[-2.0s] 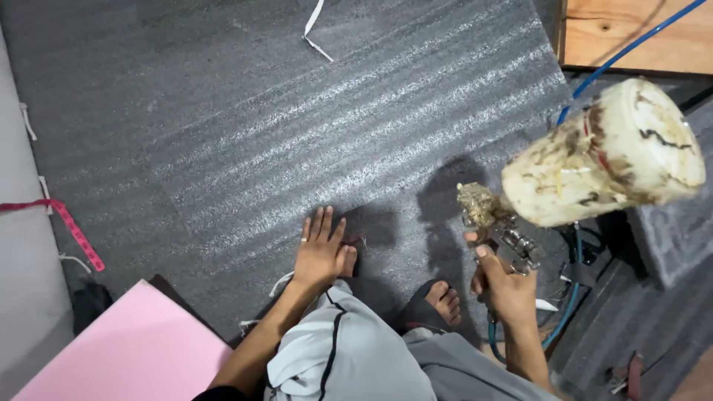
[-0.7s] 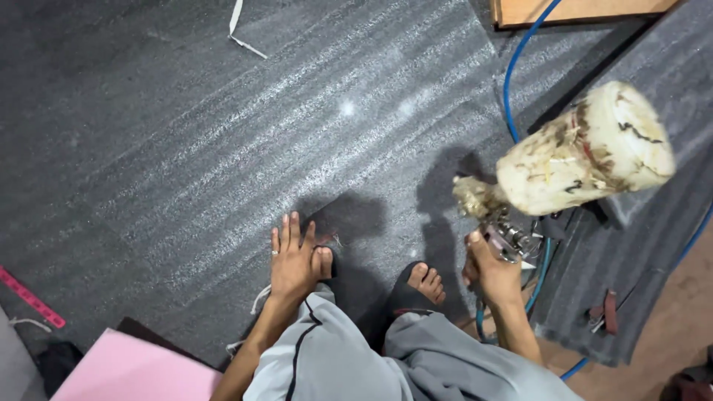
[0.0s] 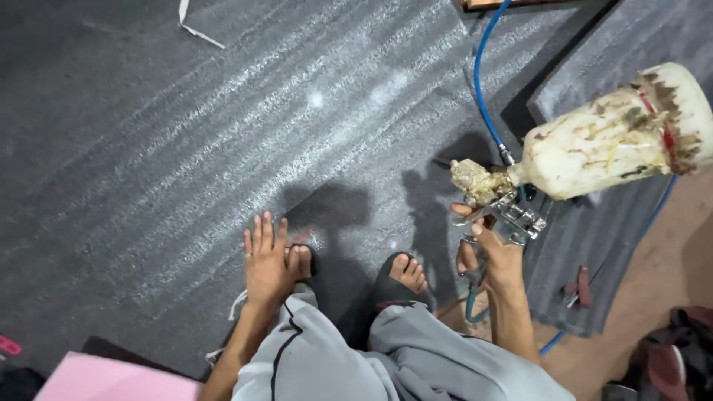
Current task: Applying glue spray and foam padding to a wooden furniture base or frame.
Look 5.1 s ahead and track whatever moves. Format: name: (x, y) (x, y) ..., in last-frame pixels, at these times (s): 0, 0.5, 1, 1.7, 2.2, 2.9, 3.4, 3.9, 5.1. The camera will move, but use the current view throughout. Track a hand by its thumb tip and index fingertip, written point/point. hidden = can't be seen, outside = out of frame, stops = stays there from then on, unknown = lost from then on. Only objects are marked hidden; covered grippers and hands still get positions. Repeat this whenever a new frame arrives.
glue spray gun with plastic bottle: (568, 162) (564, 168) (558, 178) (503, 181) (498, 187) (517, 180) (584, 219) (605, 226) (539, 183)
white and maroon fabric scrap strip: (184, 13) (184, 13) (184, 13) (184, 13) outside (403, 74) (391, 217) (455, 206) (399, 156)
left hand: (295, 249)/(283, 219) (289, 243)/(280, 221) (330, 215)/(325, 200) (214, 94)/(206, 77) (198, 17)/(196, 13) (324, 155)/(323, 147) (448, 234)/(448, 228) (435, 220)/(434, 220) (416, 212)/(423, 188)
right hand: (474, 226)/(460, 210) (490, 263)/(465, 247) (477, 267)/(455, 254) (434, 245)/(422, 228) (436, 247)/(425, 233) (441, 241)/(436, 248) (484, 249)/(484, 246) (493, 257)/(489, 257) (472, 257)/(448, 247)

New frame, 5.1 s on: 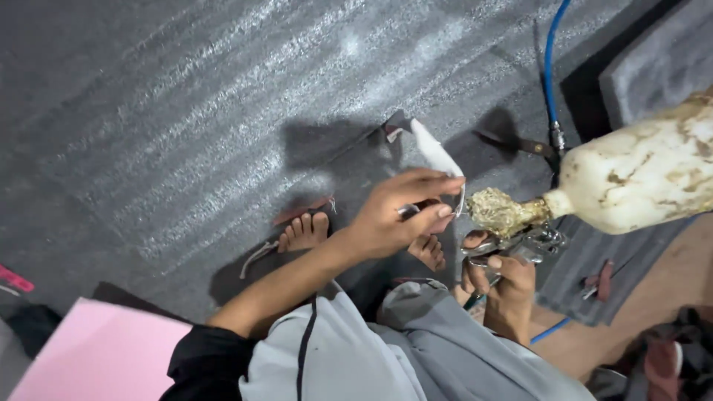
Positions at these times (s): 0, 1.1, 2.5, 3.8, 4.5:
glue spray gun with plastic bottle: (602, 187) (621, 193) (652, 203) (653, 213) (646, 212)
white and maroon fabric scrap strip: (437, 154) (426, 155) (412, 159) (398, 169) (415, 207)
left hand: (441, 210)/(455, 181) (444, 208)/(470, 190) (434, 219)/(437, 202) (464, 220)/(458, 211) (445, 231)/(452, 214)
right hand: (497, 263)/(470, 244) (500, 259)/(477, 235) (498, 263)/(479, 241) (501, 265)/(473, 252) (505, 276)/(475, 263)

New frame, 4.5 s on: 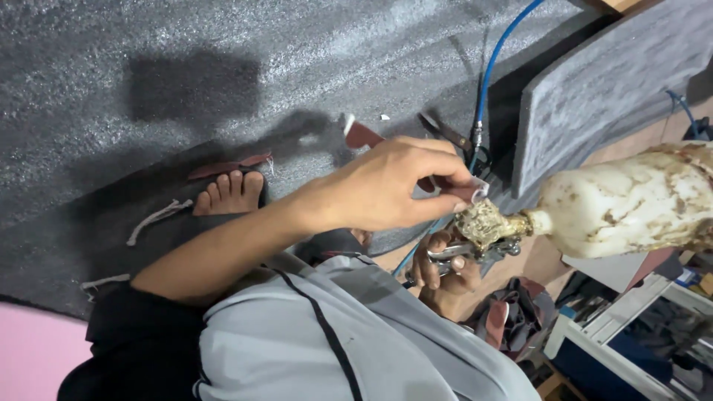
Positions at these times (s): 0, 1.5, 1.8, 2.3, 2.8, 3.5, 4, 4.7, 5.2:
glue spray gun with plastic bottle: (579, 214) (566, 202) (575, 213) (566, 210) (571, 228) (552, 167) (508, 161) (385, 69) (333, 60)
white and maroon fabric scrap strip: (429, 178) (468, 201) (479, 211) (473, 202) (431, 129) (321, 248) (278, 211) stops
left hand: (461, 204)/(467, 189) (465, 212)/(457, 204) (466, 217)/(453, 211) (457, 212)/(442, 202) (429, 138)/(431, 134) (337, 262)/(325, 269) (7, 200)/outside (100, 243)/(5, 241) (111, 250)/(29, 239)
right hand: (458, 262)/(433, 249) (216, 177)/(211, 185) (234, 168)/(222, 177) (300, 195)/(288, 194) (437, 240)/(431, 223) (455, 215)/(452, 213) (433, 220)/(429, 216) (330, 193)/(328, 192) (286, 191)/(291, 187)

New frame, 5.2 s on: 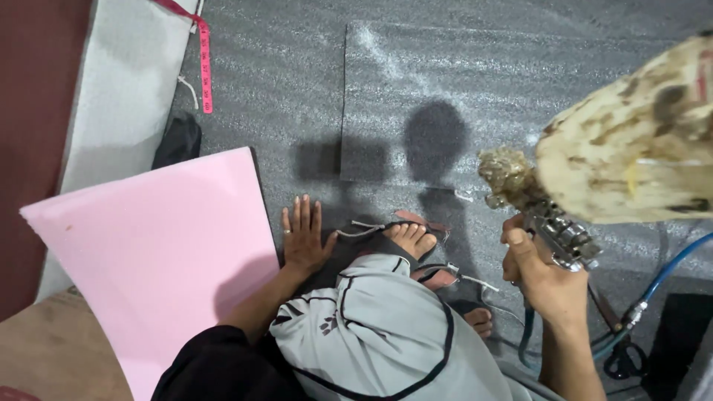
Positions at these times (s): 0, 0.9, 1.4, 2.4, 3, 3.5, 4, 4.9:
glue spray gun with plastic bottle: (596, 167) (548, 226) (575, 243) (705, 267) outside outside outside outside
rectangular gray foam sheet: (529, 117) (529, 117) (529, 117) (529, 117) (529, 117) (529, 117) (510, 105) hidden
left hand: (336, 234)/(315, 201) (337, 234)/(315, 201) (341, 233)/(320, 202) (346, 223)/(324, 196) (345, 222)/(325, 195) (342, 217)/(325, 189) (330, 150)/(333, 153) unknown
right hand: (514, 229)/(510, 235) (484, 299)/(486, 300) (506, 313)/(508, 313) (588, 309)/(589, 313) (641, 325)/(645, 336) (680, 351)/(687, 370) outside/(707, 379) outside

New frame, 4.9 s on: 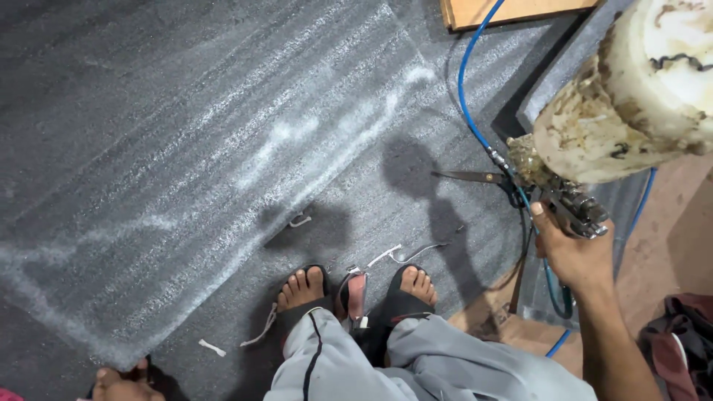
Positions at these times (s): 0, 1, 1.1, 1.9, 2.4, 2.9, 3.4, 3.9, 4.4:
glue spray gun with plastic bottle: (596, 125) (602, 96) (600, 84) (563, 61) (523, 58) (462, 51) (401, 60) (325, 93) (276, 119)
rectangular gray foam sheet: hidden (223, 170) (220, 174) (222, 177) (227, 166) (228, 147) (229, 137) (235, 138) (229, 144)
right hand: (533, 207)/(539, 211) (530, 174)/(537, 186) (529, 168)/(533, 175) (502, 153)/(503, 162) (473, 153)/(473, 162) (425, 157)/(427, 161) (378, 169)/(383, 174) (325, 198)/(335, 205) (288, 230)/(296, 230)

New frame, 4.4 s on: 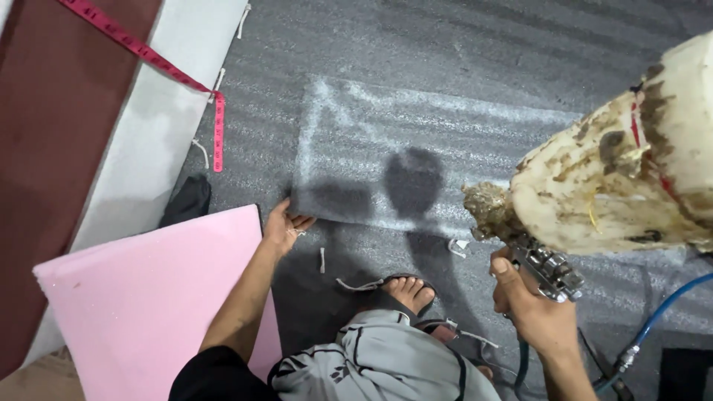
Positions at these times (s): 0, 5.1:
glue spray gun with plastic bottle: (579, 192) (640, 306)
right hand: (498, 260)/(497, 266) (556, 335)/(547, 332)

